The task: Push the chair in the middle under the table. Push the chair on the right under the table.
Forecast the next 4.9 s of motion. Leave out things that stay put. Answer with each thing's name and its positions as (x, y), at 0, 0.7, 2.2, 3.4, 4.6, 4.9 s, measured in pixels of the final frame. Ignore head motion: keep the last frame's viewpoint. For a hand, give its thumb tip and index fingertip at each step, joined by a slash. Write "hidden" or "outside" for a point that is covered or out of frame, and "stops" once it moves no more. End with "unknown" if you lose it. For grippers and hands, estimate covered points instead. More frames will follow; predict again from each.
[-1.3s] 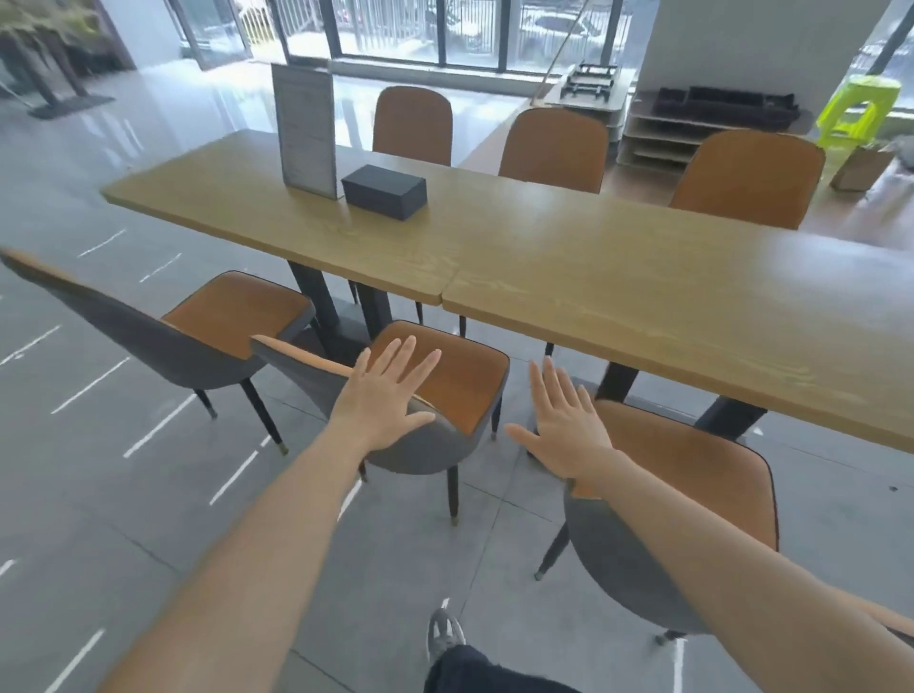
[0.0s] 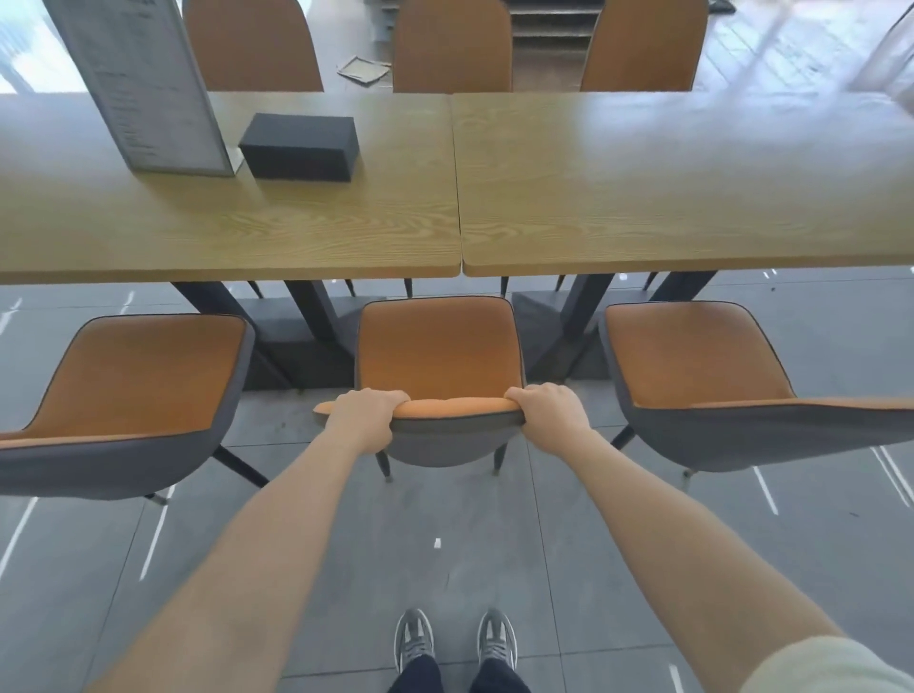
orange and gray chair: (440, 383) (482, 390) (471, 390) stops
left hand: (377, 421)/(407, 411) (440, 422)/(469, 415) (445, 444)/(443, 388) outside outside outside
right hand: (528, 407)/(509, 402) (592, 422)/(567, 412) (527, 445)/(534, 385) outside outside outside

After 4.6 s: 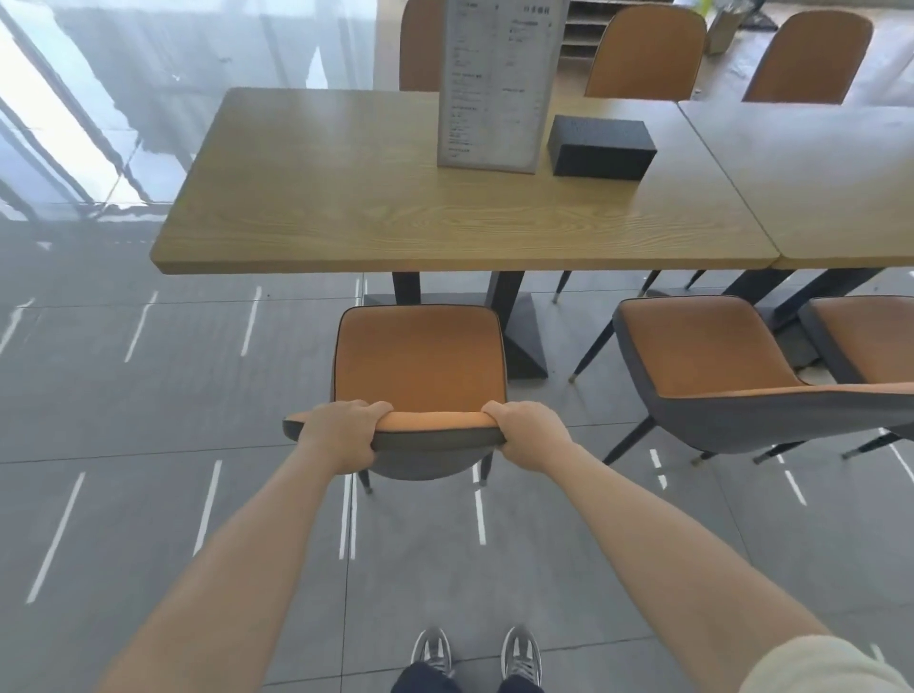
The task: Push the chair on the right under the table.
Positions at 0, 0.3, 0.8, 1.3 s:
orange and gray chair: (420, 396) (428, 399) (470, 396) (472, 392)
left hand: (370, 439)/(392, 410) (387, 447)/(407, 422) (462, 438)/(481, 414) (475, 436)/(479, 401)
right hand: (502, 431)/(491, 420) (530, 428)/(510, 426) (599, 425)/(565, 418) (590, 422)/(566, 398)

